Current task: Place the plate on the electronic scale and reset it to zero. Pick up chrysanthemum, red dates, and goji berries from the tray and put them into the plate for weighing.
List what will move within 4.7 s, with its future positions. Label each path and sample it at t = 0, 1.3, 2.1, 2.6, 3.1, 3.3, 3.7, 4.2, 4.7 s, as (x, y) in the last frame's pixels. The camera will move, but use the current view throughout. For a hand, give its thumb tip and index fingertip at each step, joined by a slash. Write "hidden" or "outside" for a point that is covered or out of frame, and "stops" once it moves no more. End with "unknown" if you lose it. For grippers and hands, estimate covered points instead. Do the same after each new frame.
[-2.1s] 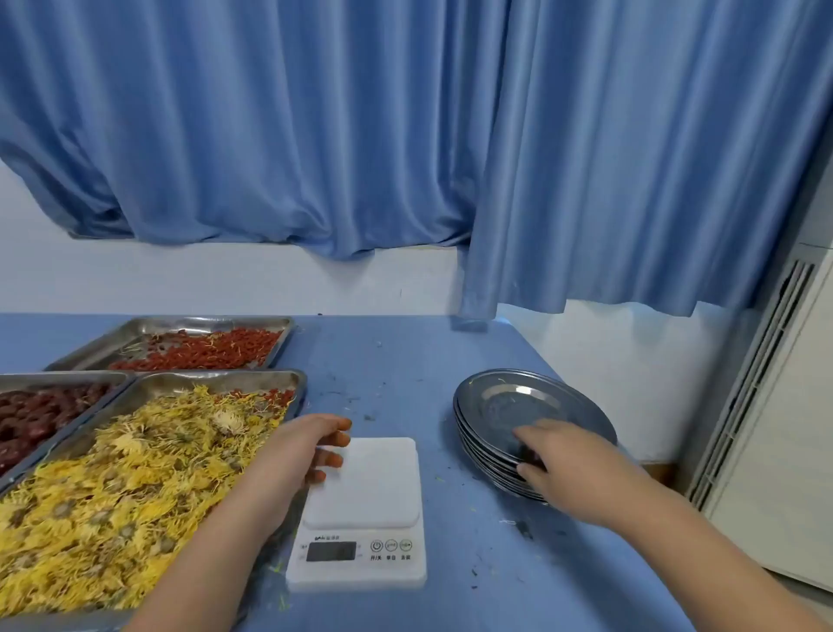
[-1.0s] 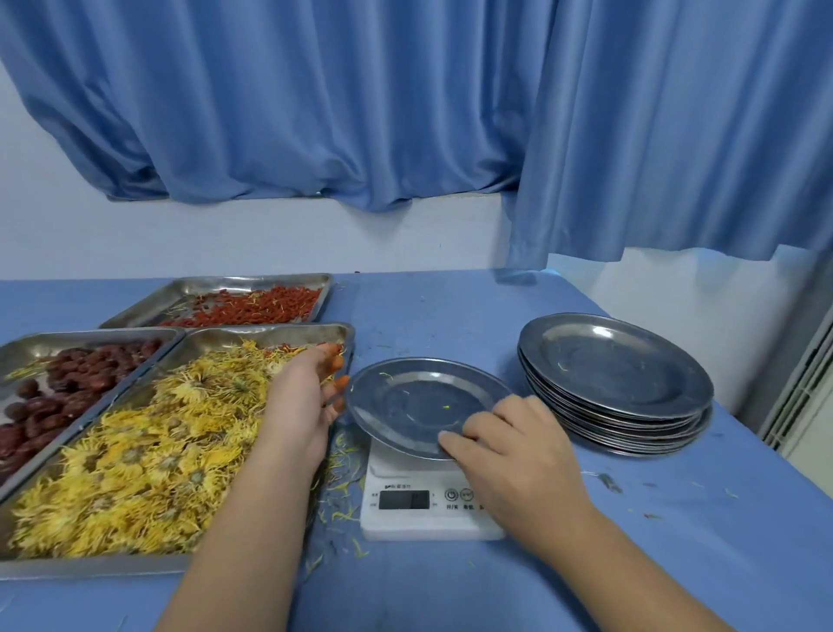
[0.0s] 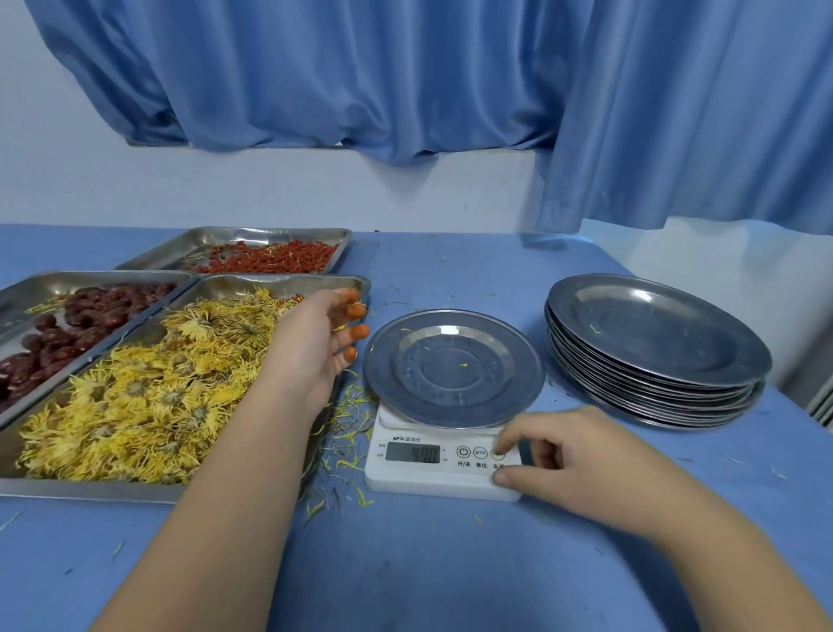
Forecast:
dried yellow chrysanthemum: hidden hidden hidden hidden hidden hidden (245, 330) (247, 269) (438, 315)
left hand: (341, 299)/(358, 294) (354, 294)/(369, 294) (194, 286)/(217, 271) (214, 289)/(209, 276) (244, 292)/(244, 293) (253, 305)/(262, 301) (227, 343)/(266, 316) (259, 271)/(232, 292) (439, 327)/(452, 313)
right hand: (492, 479)/(494, 452) (457, 338)/(504, 366) (471, 364)/(510, 391) (471, 370)/(517, 391) (468, 372)/(520, 393) (468, 372)/(520, 395) (468, 372)/(519, 396) (470, 368)/(523, 393) (483, 356)/(535, 383)

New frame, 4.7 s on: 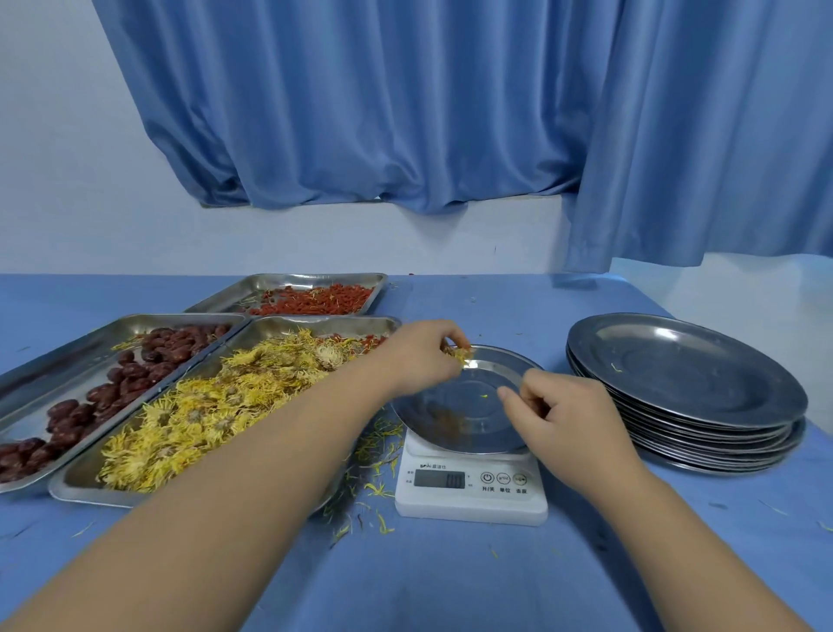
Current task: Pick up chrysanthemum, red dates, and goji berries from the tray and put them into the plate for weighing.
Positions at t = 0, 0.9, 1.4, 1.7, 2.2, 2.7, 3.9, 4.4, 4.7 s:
dried yellow chrysanthemum: (459, 353) (464, 372) (466, 382) stops
dried red date: hidden hidden hidden hidden (319, 342) (454, 405) (448, 409) stops
left hand: (460, 365)/(473, 351) (284, 321)/(290, 316) (131, 384)/(156, 393) (131, 380)/(142, 373) (313, 342)/(329, 324) (451, 405)/(473, 386) (318, 294)/(322, 297) (327, 311)/(342, 307) (324, 311)/(333, 318)
right hand: (499, 392)/(547, 418) (375, 393)/(396, 407) (364, 418)/(376, 433) (387, 404)/(397, 426) (477, 353)/(467, 372) (494, 343)/(489, 369) (436, 308)/(443, 321) (449, 297)/(455, 311) (442, 298)/(453, 315)

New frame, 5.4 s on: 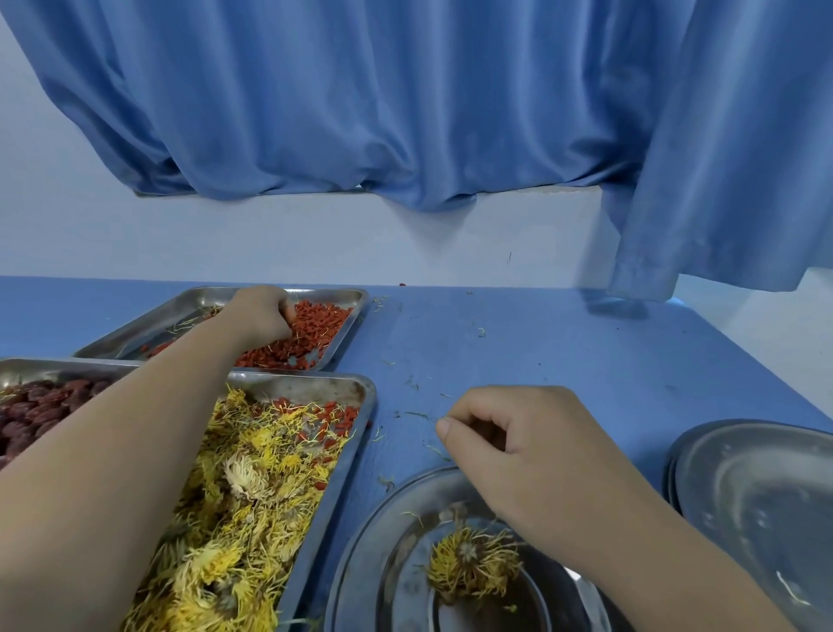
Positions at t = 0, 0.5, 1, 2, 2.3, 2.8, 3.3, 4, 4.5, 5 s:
pinch of red goji berries: hidden (324, 316) (485, 501) outside stops
left hand: (284, 333)/(288, 327) (320, 322)/(320, 312) (500, 539)/(524, 532) (568, 627)/(591, 610) outside (541, 628)/(594, 591) (575, 555)/(593, 593) (552, 591)/(599, 605) outside/(545, 586) outside
right hand: (434, 413)/(462, 439) (474, 372)/(497, 413) (608, 508)/(629, 569) outside outside outside outside outside outside outside

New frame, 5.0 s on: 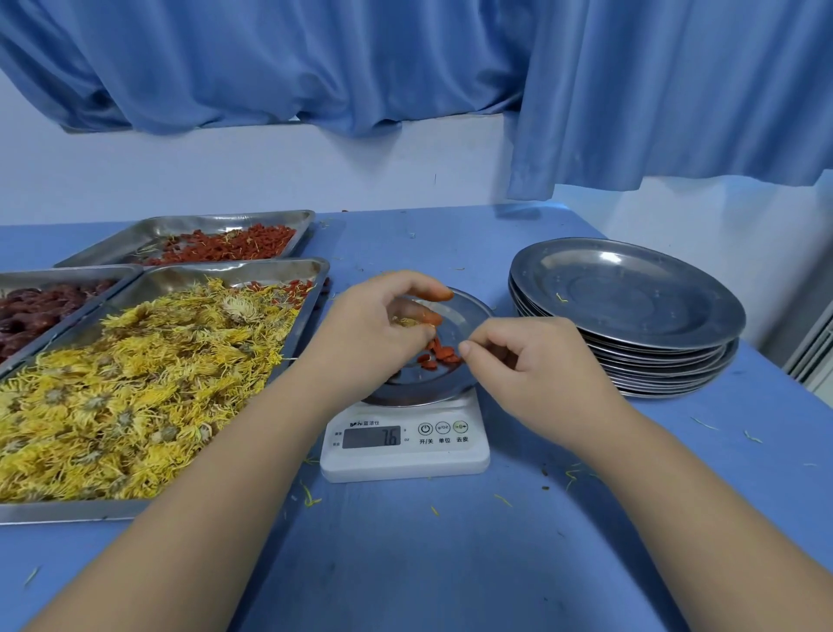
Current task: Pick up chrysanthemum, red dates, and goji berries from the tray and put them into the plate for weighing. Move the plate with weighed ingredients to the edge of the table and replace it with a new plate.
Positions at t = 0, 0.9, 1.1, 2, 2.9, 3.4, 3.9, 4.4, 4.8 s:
small round steel plate: (427, 349) (427, 349) (405, 343) (355, 207) (355, 225) (354, 222) stops
left hand: (428, 327)/(449, 298) (362, 229)/(376, 218) (339, 192)/(358, 186) (174, 94)/(195, 90) (140, 116)/(163, 101) unknown
right hand: (463, 344)/(468, 368) (472, 352)/(494, 365) (482, 355)/(493, 359) (409, 223)/(410, 214) (370, 233)/(375, 227) unknown

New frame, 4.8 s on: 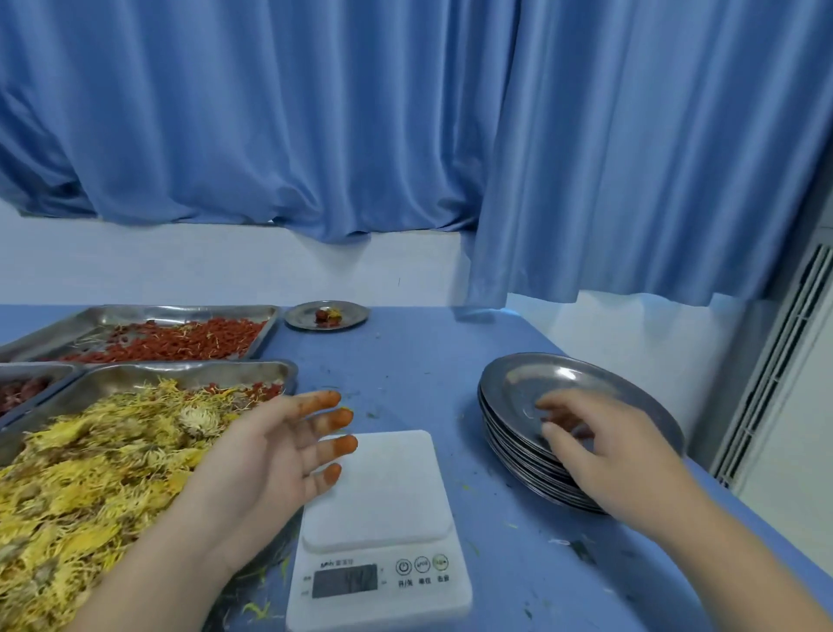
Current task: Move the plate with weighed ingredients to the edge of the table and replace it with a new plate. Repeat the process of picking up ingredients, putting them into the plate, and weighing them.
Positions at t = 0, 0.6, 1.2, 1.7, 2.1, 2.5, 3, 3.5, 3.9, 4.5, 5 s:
larger round steel plate: (579, 407) (587, 401) (404, 442) (388, 467) (381, 462) stops
left hand: (317, 401)/(344, 402) (286, 402)/(310, 401) (201, 384)/(222, 376) (216, 388)/(232, 378) (219, 390)/(236, 380) (223, 391)/(240, 383) (225, 388)/(241, 383) (287, 397)/(308, 392) (269, 376)/(294, 373) (201, 425)/(224, 401) (246, 364)/(248, 379)
right hand: (542, 429)/(531, 421) (588, 446)/(564, 437) (455, 487)/(448, 501) (429, 513)/(421, 522) (432, 542)/(443, 534) outside/(421, 545) (415, 624)/(441, 589) (422, 550)/(448, 573) (418, 483)/(431, 513) (424, 494)/(446, 526) (429, 485)/(462, 523)

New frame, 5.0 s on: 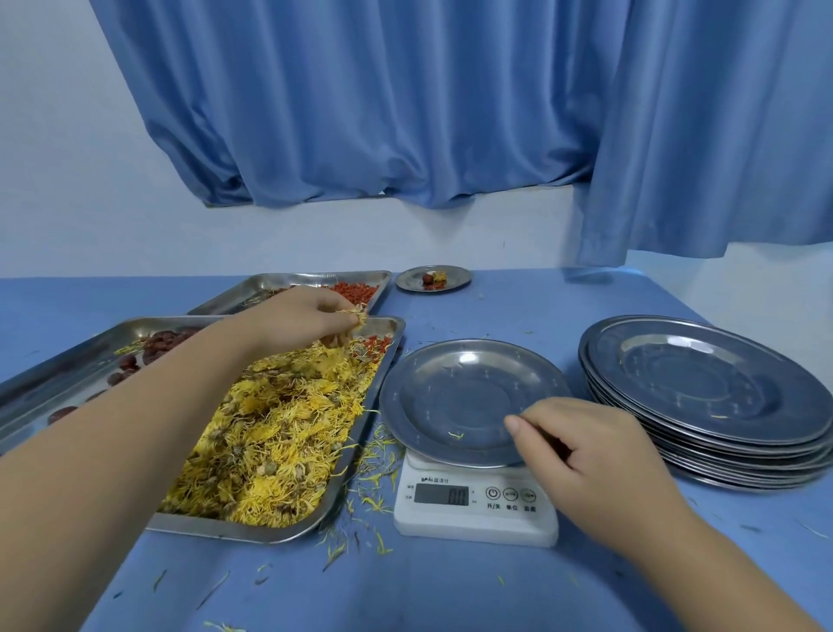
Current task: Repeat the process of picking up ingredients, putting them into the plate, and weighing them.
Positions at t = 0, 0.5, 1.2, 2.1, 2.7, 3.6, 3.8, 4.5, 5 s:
dried yellow chrysanthemum: (349, 322) (414, 405) stops
dried red date: hidden hidden hidden hidden hidden (246, 336) (352, 350) (446, 402) (446, 402)
left hand: (361, 313)/(363, 326) (366, 319)/(376, 313) (412, 324)/(402, 331) (250, 305)/(250, 329) (141, 383)/(178, 367) (261, 341)/(274, 330) (365, 356)/(381, 332) (412, 352)/(420, 339) (314, 298)/(322, 300)
right hand: (515, 420)/(547, 458) (521, 414)/(561, 452) (519, 415)/(559, 453) (467, 439)/(475, 466) (403, 444)/(407, 459) (483, 398)/(471, 411) (503, 386)/(490, 397) (521, 373)/(511, 389) (432, 302)/(445, 320)

